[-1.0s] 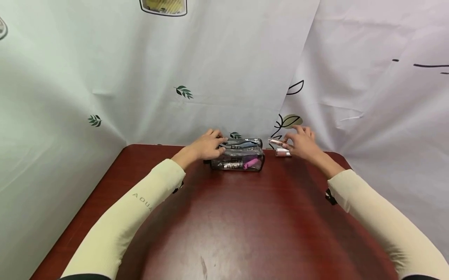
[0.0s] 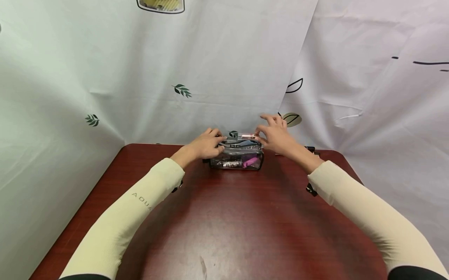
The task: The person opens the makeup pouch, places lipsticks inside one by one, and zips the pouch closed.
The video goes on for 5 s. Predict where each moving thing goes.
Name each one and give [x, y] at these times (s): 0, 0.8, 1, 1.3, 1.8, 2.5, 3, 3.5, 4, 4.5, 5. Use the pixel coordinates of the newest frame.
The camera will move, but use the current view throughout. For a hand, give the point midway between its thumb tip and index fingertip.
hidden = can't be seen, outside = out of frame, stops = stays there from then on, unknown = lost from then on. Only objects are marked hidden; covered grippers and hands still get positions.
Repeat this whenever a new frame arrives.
silver and pale pink lipstick: [248, 136] [237, 141] [236, 142] [234, 144] [232, 158] stops
right hand: [253, 137] [241, 142] [240, 143] [239, 144] [240, 144] [247, 139] [263, 137] [277, 138] [283, 139] [285, 147] [286, 152]

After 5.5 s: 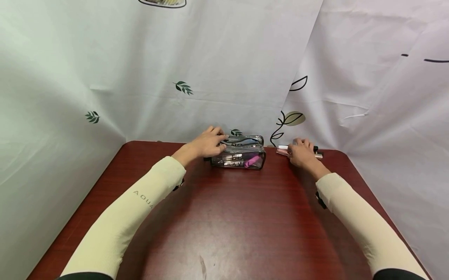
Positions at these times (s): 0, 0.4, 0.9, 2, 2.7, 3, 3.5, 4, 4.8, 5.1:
pink lip gloss tube: [284, 152] [284, 152] [283, 146] [260, 134] [237, 139] [235, 143] hidden hidden hidden hidden
right hand: [289, 155] [288, 154] [286, 147] [263, 135] [240, 139] [238, 140] [239, 141] [247, 135] [275, 132] [285, 135]

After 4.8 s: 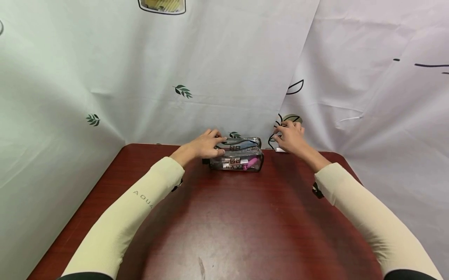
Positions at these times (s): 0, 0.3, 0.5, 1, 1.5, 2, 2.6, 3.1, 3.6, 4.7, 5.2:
white lip balm tube: [282, 150] [282, 150] [282, 150] [282, 150] [281, 151] [281, 151] [280, 140] [274, 135] [251, 136] hidden hidden
right hand: [273, 134] [283, 137] [289, 140] [288, 149] [289, 154] [288, 154] [285, 143] [278, 138] [255, 138] [238, 144] [246, 141]

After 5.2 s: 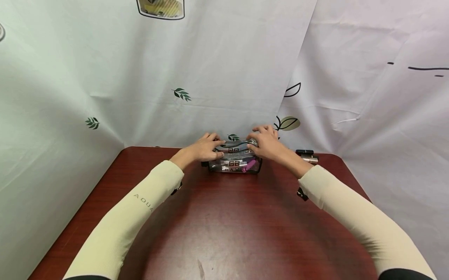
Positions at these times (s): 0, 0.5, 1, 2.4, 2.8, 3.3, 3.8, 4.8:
metallic rose-silver lipstick: [309, 159] [309, 159] [309, 159] [305, 160] [305, 162] [306, 163] [305, 164] [292, 142]
right hand: [244, 143] [267, 140] [297, 144] [313, 163] [314, 166] [314, 166] [314, 166] [298, 144]

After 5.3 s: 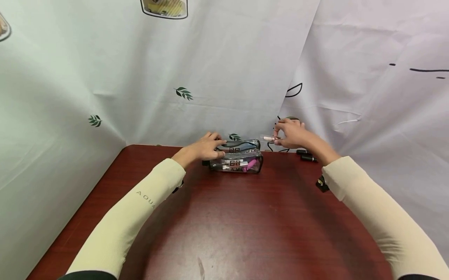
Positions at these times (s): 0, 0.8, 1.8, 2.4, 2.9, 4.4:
metallic rose-silver lipstick: [270, 138] [240, 139] hidden hidden hidden hidden
right hand: [274, 141] [245, 140] [241, 142] [259, 139] [289, 143] [317, 161]

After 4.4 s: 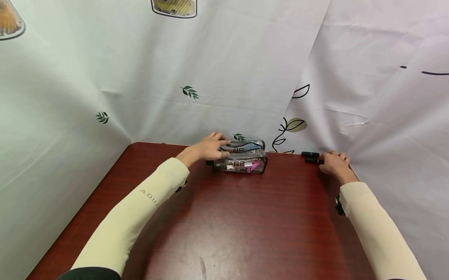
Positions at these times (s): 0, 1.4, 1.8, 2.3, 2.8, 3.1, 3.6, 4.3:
black lipstick with silver band: [314, 161] [309, 145] [304, 139] [281, 137] [248, 139] [240, 143] hidden hidden
right hand: [323, 164] [316, 149] [310, 142] [286, 140] [252, 141] [243, 144] [236, 148] [247, 142]

